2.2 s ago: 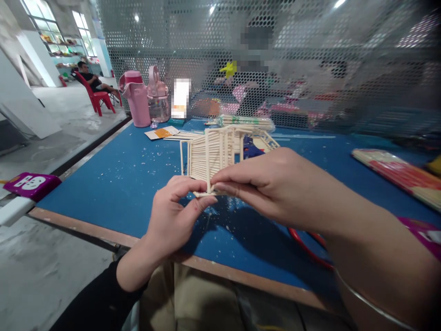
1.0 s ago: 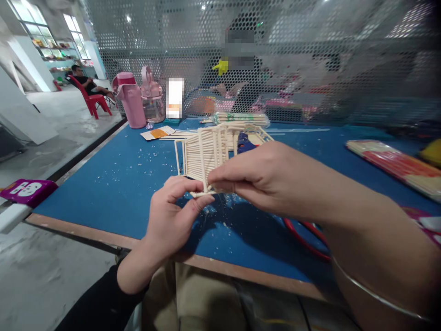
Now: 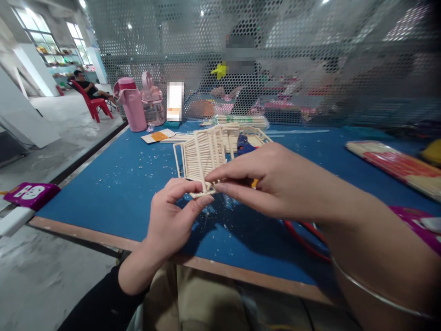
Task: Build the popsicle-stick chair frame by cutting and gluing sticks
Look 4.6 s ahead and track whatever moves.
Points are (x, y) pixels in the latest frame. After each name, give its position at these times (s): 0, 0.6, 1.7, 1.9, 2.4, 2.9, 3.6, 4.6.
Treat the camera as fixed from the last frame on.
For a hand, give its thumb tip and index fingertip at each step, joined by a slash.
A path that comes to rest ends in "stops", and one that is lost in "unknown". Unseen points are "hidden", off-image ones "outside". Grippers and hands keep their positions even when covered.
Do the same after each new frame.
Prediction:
left hand: (210, 194)/(206, 191) (212, 195)/(208, 193) (213, 196)/(214, 195) (211, 193)/(210, 192) (211, 194)/(209, 191) (205, 192)/(202, 186) (200, 190)/(201, 195) (205, 194)/(202, 201)
right hand: (219, 183)/(206, 190) (219, 182)/(210, 192) (220, 182)/(208, 191) (216, 181)/(206, 187) (214, 181)/(207, 188) (211, 182)/(202, 187) (208, 183)/(198, 189) (213, 199)/(200, 195)

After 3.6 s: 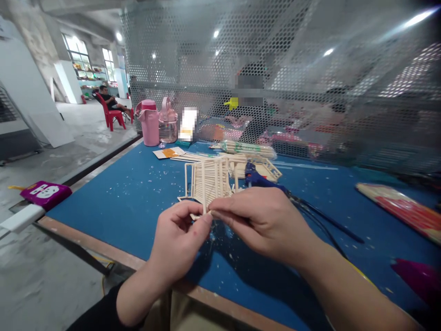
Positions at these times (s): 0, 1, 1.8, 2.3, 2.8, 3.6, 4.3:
left hand: (211, 214)/(210, 219) (214, 218)/(211, 225) (213, 220)/(209, 227) (214, 225)/(210, 223) (207, 222)/(206, 222) (209, 219)/(200, 196) (204, 217)/(184, 185)
right hand: (219, 209)/(208, 213) (222, 225)/(209, 219) (221, 215)/(211, 223) (214, 212)/(208, 220) (211, 211)/(206, 222) (212, 208)/(202, 215) (204, 209)/(197, 213)

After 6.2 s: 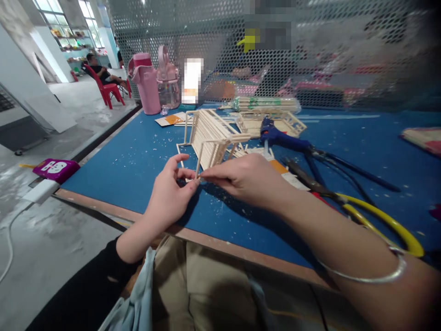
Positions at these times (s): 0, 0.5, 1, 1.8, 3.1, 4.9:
wooden stick chair frame: (212, 140) (202, 140) (203, 139) (203, 139) (202, 139) (203, 145)
left hand: (198, 179)/(189, 158) (191, 185)/(196, 154) stops
right hand: (210, 176)/(201, 178) (201, 181)/(197, 182) (201, 181)/(198, 182) (205, 182)/(199, 182) (201, 181)/(198, 182) (316, 135)/(310, 133)

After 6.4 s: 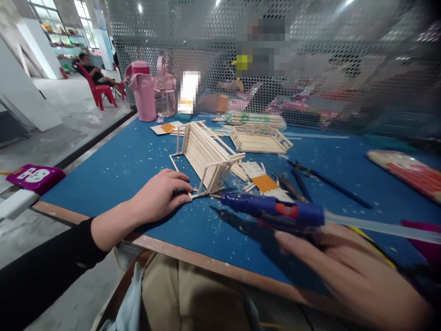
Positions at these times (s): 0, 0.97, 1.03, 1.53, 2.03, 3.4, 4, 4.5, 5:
blue hot glue gun: (277, 211) (251, 210) (252, 210) (252, 211) (253, 213) (326, 131) (256, 133) (259, 142) (259, 142)
left hand: (192, 196)/(194, 194) (191, 196)/(193, 192) (191, 197)/(193, 192) (191, 197)/(192, 192) (191, 197)/(193, 191) (194, 189)/(193, 193) (188, 168)/(185, 176) (206, 211)/(209, 218) (202, 201)/(205, 200)
right hand: (284, 227)/(287, 255) (250, 222)/(244, 227) (250, 222)/(243, 225) (251, 225)/(235, 213) (252, 226)/(241, 217) (343, 201)/(345, 191) (264, 140)/(258, 129) (217, 216)/(204, 216) (224, 196)/(217, 199)

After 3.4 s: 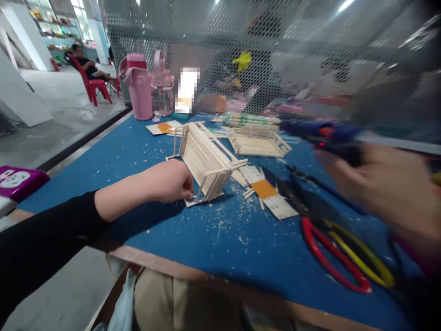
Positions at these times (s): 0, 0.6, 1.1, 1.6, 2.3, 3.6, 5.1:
blue hot glue gun: (325, 136) (253, 135) (262, 146) stops
left hand: (190, 194)/(189, 198) (184, 172)/(181, 180) (204, 221)/(207, 229) (199, 210)/(202, 208) (189, 203)/(190, 201) (190, 203)/(191, 204) (188, 196)/(187, 171)
right hand: (340, 208)/(341, 197) (261, 142)/(255, 131) (217, 230)/(202, 229) (223, 205)/(215, 207) (205, 199)/(202, 201) (212, 201)/(210, 197) (208, 196)/(209, 184)

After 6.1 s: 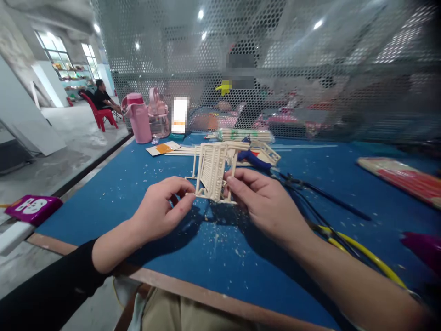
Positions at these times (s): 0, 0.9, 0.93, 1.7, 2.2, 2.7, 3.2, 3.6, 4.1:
left hand: (190, 196)/(195, 195) (197, 194)/(202, 193) (198, 194)/(202, 193) (202, 196)/(204, 195) (201, 196)/(204, 194) (201, 195)/(203, 193) (198, 194)/(200, 193) (192, 188)/(196, 185) (187, 190)/(190, 172)
right hand: (224, 177)/(221, 186) (218, 203)/(209, 192) (216, 203)/(209, 192) (210, 202)/(209, 187) (209, 203)/(206, 188) (217, 204)/(217, 174) (247, 177)/(252, 183) (243, 180)/(239, 184) (216, 198)/(223, 190)

